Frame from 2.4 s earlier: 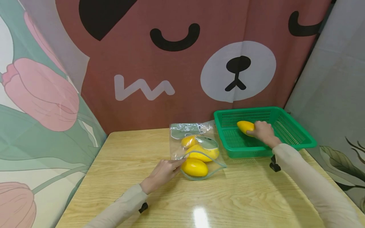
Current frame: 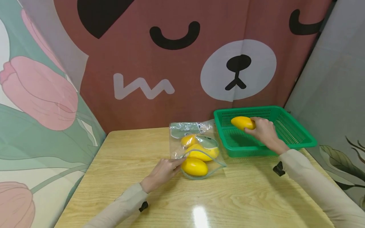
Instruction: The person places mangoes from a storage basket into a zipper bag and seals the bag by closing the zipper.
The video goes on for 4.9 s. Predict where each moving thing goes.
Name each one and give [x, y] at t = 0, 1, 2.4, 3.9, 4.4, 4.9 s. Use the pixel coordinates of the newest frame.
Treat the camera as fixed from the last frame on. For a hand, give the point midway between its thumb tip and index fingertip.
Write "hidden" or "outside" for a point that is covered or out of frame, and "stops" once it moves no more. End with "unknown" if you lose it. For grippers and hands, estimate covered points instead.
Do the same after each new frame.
yellow mango: [243, 124] [241, 123] [237, 126] [229, 134] [225, 138] [223, 142]
right hand: [250, 123] [248, 123] [245, 126] [237, 136] [234, 140] [231, 144]

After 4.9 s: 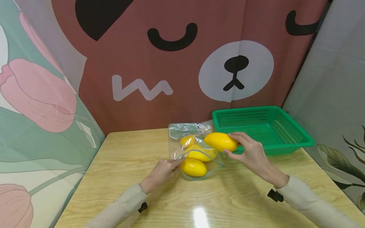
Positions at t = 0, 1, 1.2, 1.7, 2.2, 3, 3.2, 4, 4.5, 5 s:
yellow mango: [221, 142] [213, 152] [212, 154] [208, 159] [206, 164] [205, 168] [204, 170] [202, 175] [201, 174] [198, 172]
right hand: [230, 144] [221, 154] [220, 156] [216, 161] [213, 167] [212, 171] [210, 172] [208, 177] [206, 176] [204, 176]

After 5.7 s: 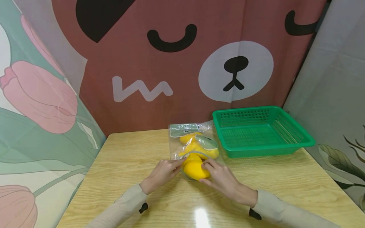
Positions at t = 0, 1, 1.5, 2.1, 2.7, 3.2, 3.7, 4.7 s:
yellow mango: [191, 158] [189, 152] [187, 151] stops
left hand: [185, 162] [186, 162] [186, 163] [185, 163] [184, 165] [180, 166] [181, 167] [179, 169]
right hand: [202, 174] [200, 172] [200, 171] [202, 169] [205, 167] [196, 170] [186, 165] [179, 164]

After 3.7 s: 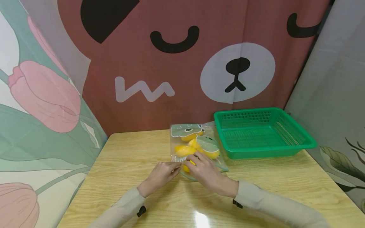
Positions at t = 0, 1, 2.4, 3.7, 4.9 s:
left hand: [182, 168] [180, 170] [174, 173] [170, 171] [170, 172]
right hand: [188, 166] [180, 165] [181, 166] [176, 173] [173, 171]

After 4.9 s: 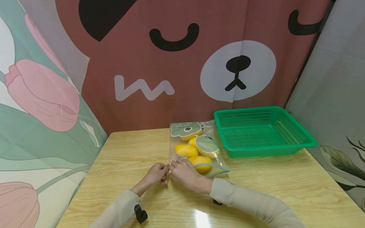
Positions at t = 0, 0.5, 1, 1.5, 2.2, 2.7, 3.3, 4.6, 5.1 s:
right hand: [173, 170] [176, 172] [178, 173] [182, 173] [186, 174] [188, 173] [191, 172] [199, 173] [202, 172]

